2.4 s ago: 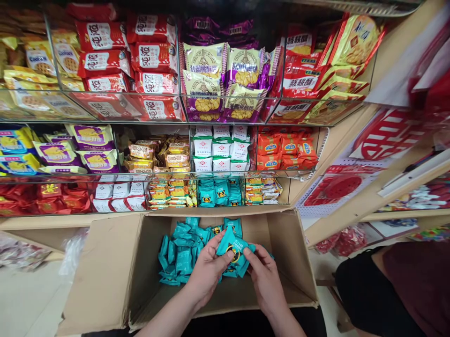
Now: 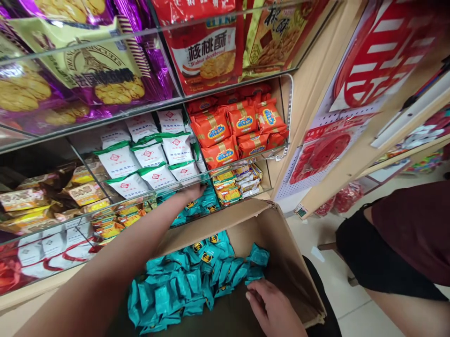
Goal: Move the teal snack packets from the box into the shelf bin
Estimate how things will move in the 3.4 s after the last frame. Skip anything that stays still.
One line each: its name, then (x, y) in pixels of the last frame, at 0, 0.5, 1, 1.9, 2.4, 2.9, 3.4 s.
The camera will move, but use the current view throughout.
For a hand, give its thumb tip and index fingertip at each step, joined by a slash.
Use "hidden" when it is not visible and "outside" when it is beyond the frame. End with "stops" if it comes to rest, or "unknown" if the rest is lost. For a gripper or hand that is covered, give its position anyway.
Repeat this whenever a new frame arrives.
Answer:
teal snack packet: (258, 256) (258, 256) (258, 256) (234, 259) (210, 308) (202, 306) (199, 317)
left hand: (205, 186)/(202, 176) (190, 203)/(193, 184) (192, 207)/(193, 189) (181, 326)/(188, 285) (189, 310)/(192, 327) (169, 334)/(178, 286) (167, 335)/(173, 316)
right hand: (251, 292)/(247, 296) (249, 294)/(246, 297) (250, 287)/(246, 274) (228, 275)/(232, 265) (209, 292)/(217, 311) (213, 321)/(211, 287) (200, 335)/(202, 323)

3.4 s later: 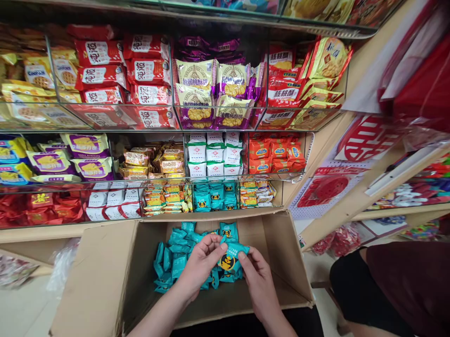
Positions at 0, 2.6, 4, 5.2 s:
teal snack packet: hidden hidden (241, 262) (226, 245)
right hand: (241, 255)/(238, 254) (261, 277)/(257, 274) (243, 245)/(240, 252) (234, 243)/(231, 245)

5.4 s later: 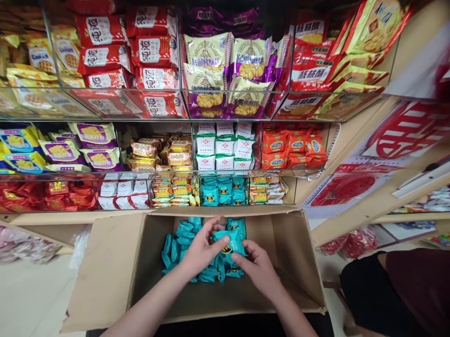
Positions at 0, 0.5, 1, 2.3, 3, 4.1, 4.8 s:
teal snack packet: (229, 244) (230, 257) (238, 187) hidden hidden hidden hidden
teal snack packet: (267, 271) (267, 271) (267, 271) (267, 271) (254, 263) (239, 267) (230, 255)
left hand: (229, 239)/(224, 221) (230, 250)/(236, 237) (236, 189)/(236, 184) (238, 190)/(237, 179) (215, 287)/(224, 283) (230, 250)/(231, 243) (226, 249)/(222, 238)
right hand: (234, 254)/(235, 253) (242, 268)/(239, 260) (274, 270)/(270, 270) (269, 278)/(266, 268) (257, 270)/(256, 270) (246, 252)/(249, 266) (241, 263)/(241, 264)

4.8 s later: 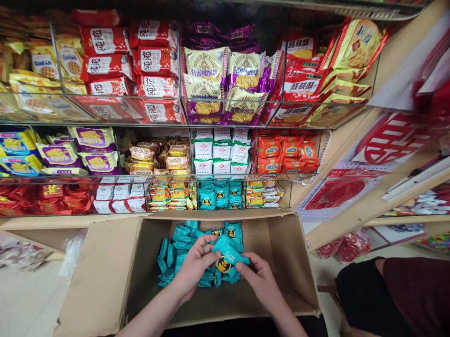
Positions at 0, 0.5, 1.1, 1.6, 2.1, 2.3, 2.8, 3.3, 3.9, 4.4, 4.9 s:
teal snack packet: (226, 258) (221, 213) hidden hidden hidden hidden hidden hidden hidden hidden hidden
teal snack packet: (226, 255) (226, 255) (226, 255) (226, 255) (226, 255) (226, 255) (230, 256) (226, 259) (222, 255) (225, 260) (222, 271)
left hand: (222, 252)/(219, 241) (220, 210)/(213, 199) (235, 192)/(236, 186) (238, 194)/(241, 182) (242, 211)/(250, 205) (215, 268)/(229, 263) (204, 276)/(209, 263) (222, 242)/(223, 249) (219, 247)/(218, 230) (224, 255)/(224, 235) (219, 251)/(225, 249)
right hand: (237, 266)/(238, 267) (259, 261)/(257, 263) (262, 266)/(260, 272) (263, 265)/(261, 270) (262, 267)/(260, 274) (244, 267)/(241, 255) (230, 265)/(228, 254) (234, 249)/(235, 263) (234, 268)/(230, 254) (234, 262)/(235, 251) (234, 266)/(236, 261)

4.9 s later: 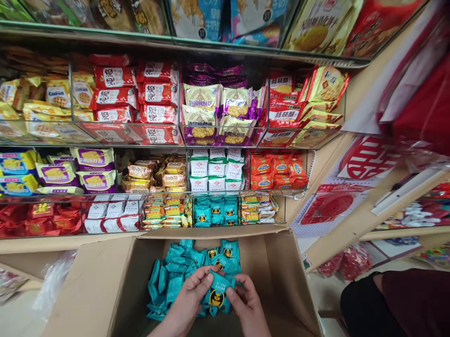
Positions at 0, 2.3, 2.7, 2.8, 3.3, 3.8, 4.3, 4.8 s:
teal snack packet: hidden hidden (245, 291) (245, 291) (239, 294) (227, 275) (225, 282) (218, 301)
left hand: (215, 270)/(221, 268) outside unknown

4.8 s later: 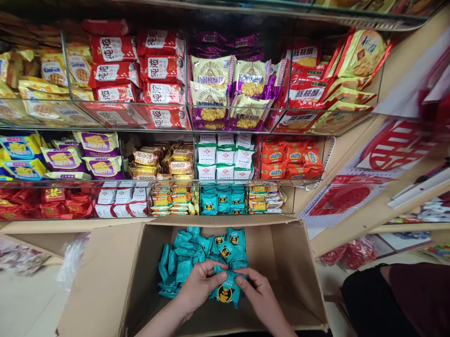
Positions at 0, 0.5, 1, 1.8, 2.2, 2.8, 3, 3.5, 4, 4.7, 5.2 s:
teal snack packet: (226, 288) (218, 204) hidden hidden hidden hidden hidden hidden hidden hidden hidden
left hand: (230, 276)/(229, 273) (218, 203)/(218, 196) (231, 206)/(230, 204) (234, 198)/(235, 194) (245, 205)/(244, 188) (243, 206)/(248, 189) (243, 220)/(249, 213) (213, 291)/(228, 267) (224, 278)/(225, 280) (254, 244)/(249, 257) (257, 262)/(253, 255)
right hand: (239, 281)/(233, 275) (267, 294)/(263, 292) stops

